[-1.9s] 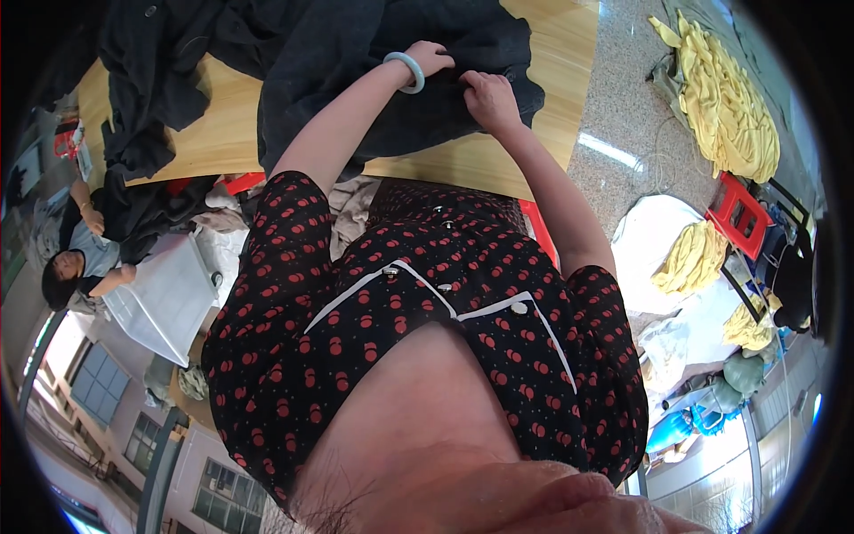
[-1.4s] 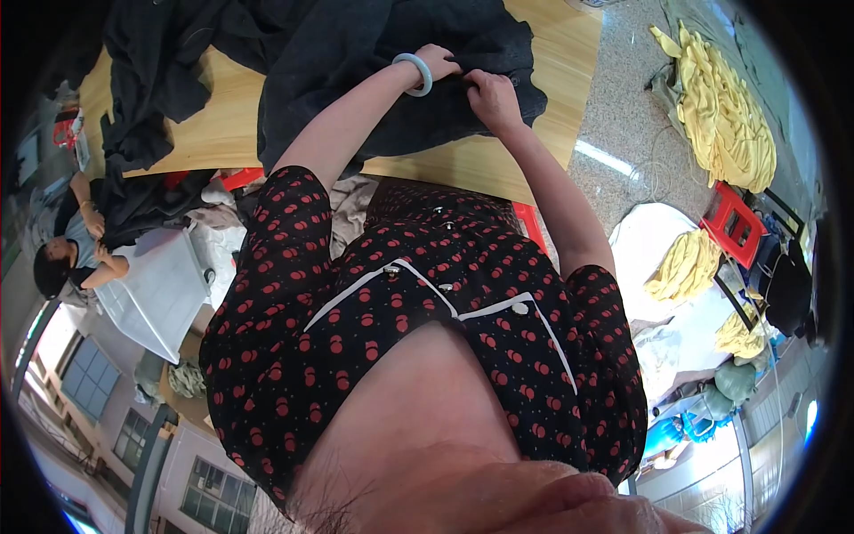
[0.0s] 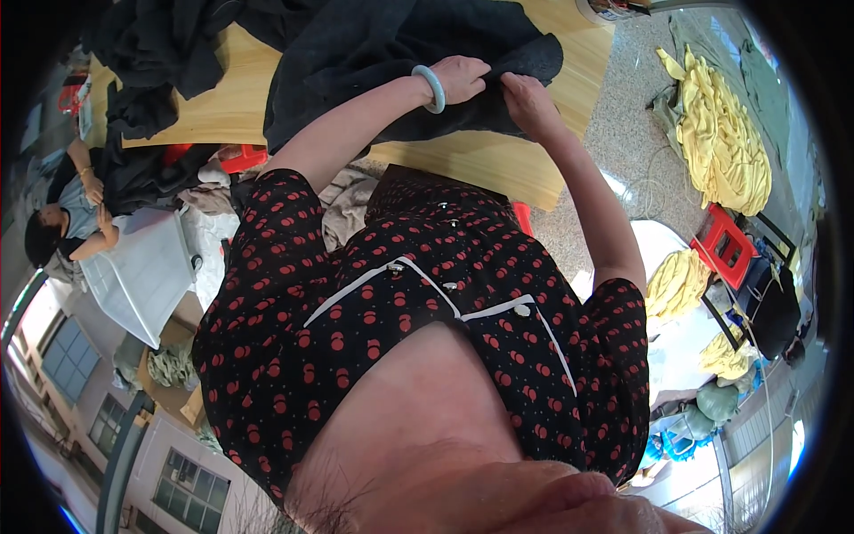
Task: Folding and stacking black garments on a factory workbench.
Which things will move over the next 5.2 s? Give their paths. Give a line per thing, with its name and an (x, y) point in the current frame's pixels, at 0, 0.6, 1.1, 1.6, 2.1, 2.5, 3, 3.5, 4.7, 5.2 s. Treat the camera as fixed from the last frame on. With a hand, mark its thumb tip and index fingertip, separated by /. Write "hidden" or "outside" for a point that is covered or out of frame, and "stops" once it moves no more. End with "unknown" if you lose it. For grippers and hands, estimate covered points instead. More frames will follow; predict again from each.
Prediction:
black buttoned garment: (411, 69) (411, 80) (406, 84) (410, 80) (409, 77) (408, 78) (410, 77) (409, 85) (402, 89) (402, 82)
left hand: (481, 80)/(480, 74) (431, 94)/(435, 82) (432, 83)/(432, 81) (458, 92)/(452, 82) (462, 86)/(454, 89) (459, 99)/(450, 90) (455, 98)/(455, 94) (403, 97)/(403, 84) (406, 91)/(406, 94) (417, 108)/(406, 104)
right hand: (506, 90)/(507, 88) (536, 88)/(537, 84) (459, 104)/(461, 94) (465, 105)/(462, 100) (472, 101)/(472, 90) (473, 99)/(476, 99) (479, 103)/(477, 99) (488, 79)/(491, 76) (416, 103)/(414, 93) (428, 105)/(428, 98)

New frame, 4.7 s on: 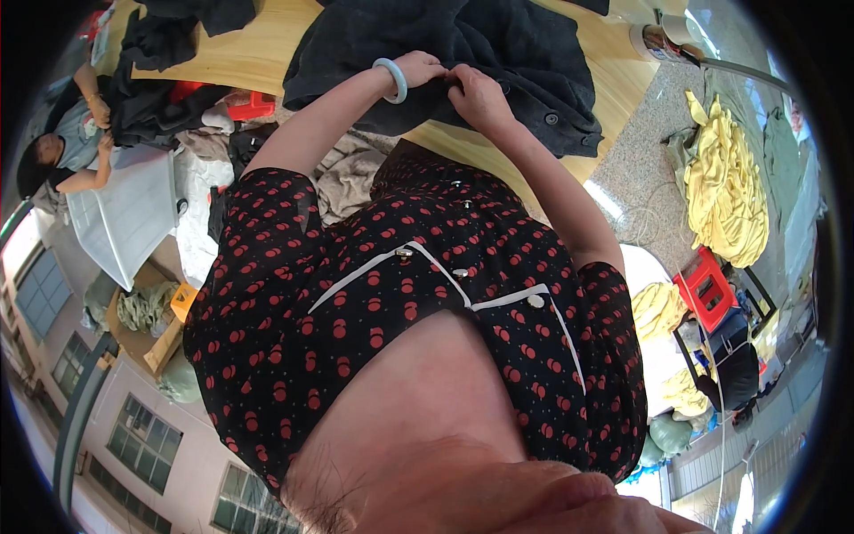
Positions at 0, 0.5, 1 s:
left hand: (446, 73)/(444, 75) (454, 91)/(442, 84) (444, 89)/(444, 86)
right hand: (456, 87)/(455, 77) (466, 92)/(467, 85) (471, 96)/(469, 94)

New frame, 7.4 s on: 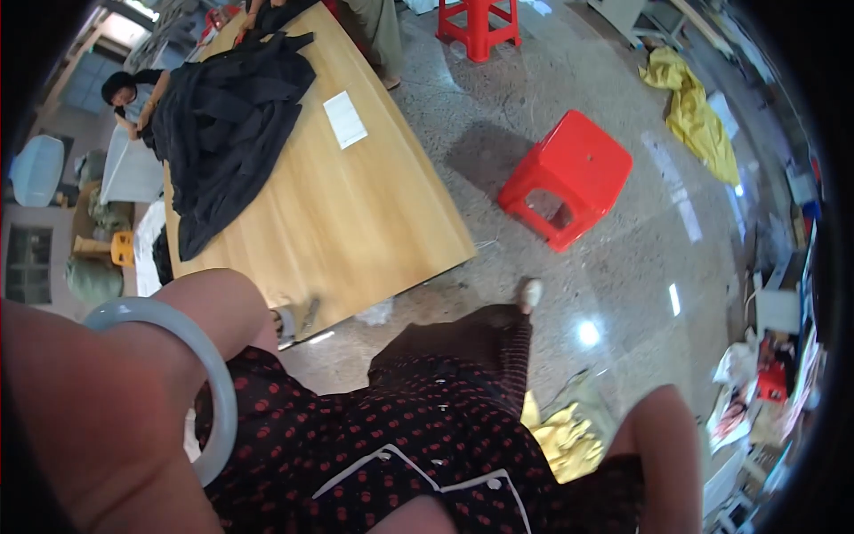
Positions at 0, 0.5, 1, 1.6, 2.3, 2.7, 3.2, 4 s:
red plastic stool: (567, 178) (567, 178) (568, 175) (550, 211) (547, 264) (535, 301) (511, 305) (502, 309)
left hand: (129, 371)/(56, 326) (480, 224)/(459, 186) (470, 283)/(436, 244) (471, 277)/(448, 231) (471, 264)/(450, 220) (477, 257)/(452, 214) (463, 353)/(449, 325) (469, 340)/(474, 338)

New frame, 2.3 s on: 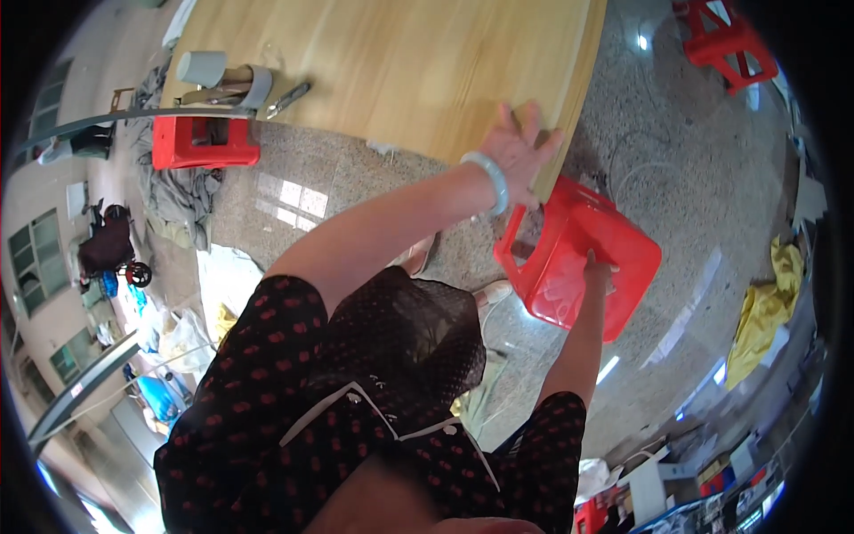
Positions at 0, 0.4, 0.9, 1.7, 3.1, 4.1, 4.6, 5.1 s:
red plastic stool: (579, 260) (537, 276) (517, 257) (505, 247) (277, 232) (344, 220) (499, 250) (513, 253)
left hand: (530, 198)/(558, 133) (542, 197)/(565, 128) (428, 268)/(442, 227) (448, 247)/(453, 246) (279, 256)/(261, 242) (288, 220)/(280, 210) (438, 277)/(443, 258) (255, 252)/(254, 252)
right hand: (586, 252)/(618, 274) (539, 272)/(575, 290) (501, 247)/(542, 258) (556, 281)/(566, 283) (297, 242)/(305, 230) (358, 239)/(374, 231) (469, 284)/(511, 288) (393, 260)/(402, 247)

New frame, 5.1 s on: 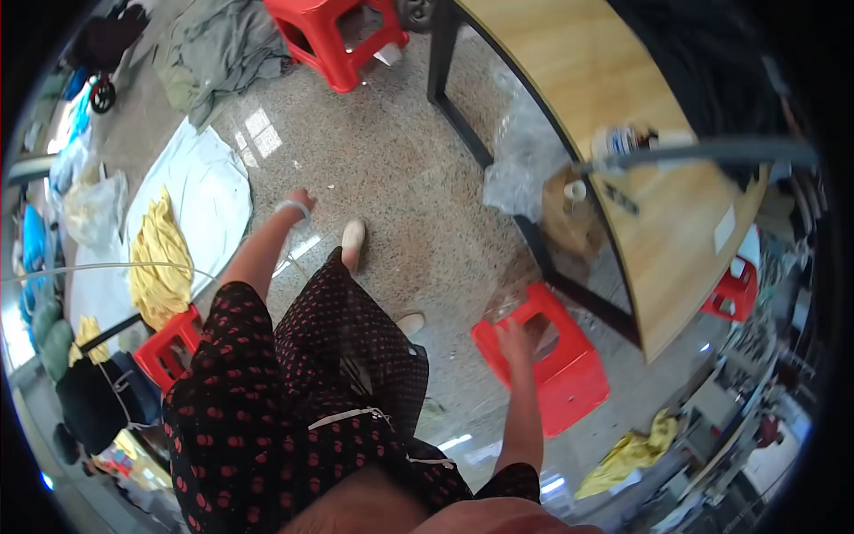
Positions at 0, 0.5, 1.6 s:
red plastic stool: (334, 36) (343, 4) (333, 39)
left hand: (330, 198)/(320, 194) (329, 39)/(321, 34) (324, 42)/(313, 35)
right hand: (507, 331)/(513, 323) (517, 7)/outside (514, 7)/outside

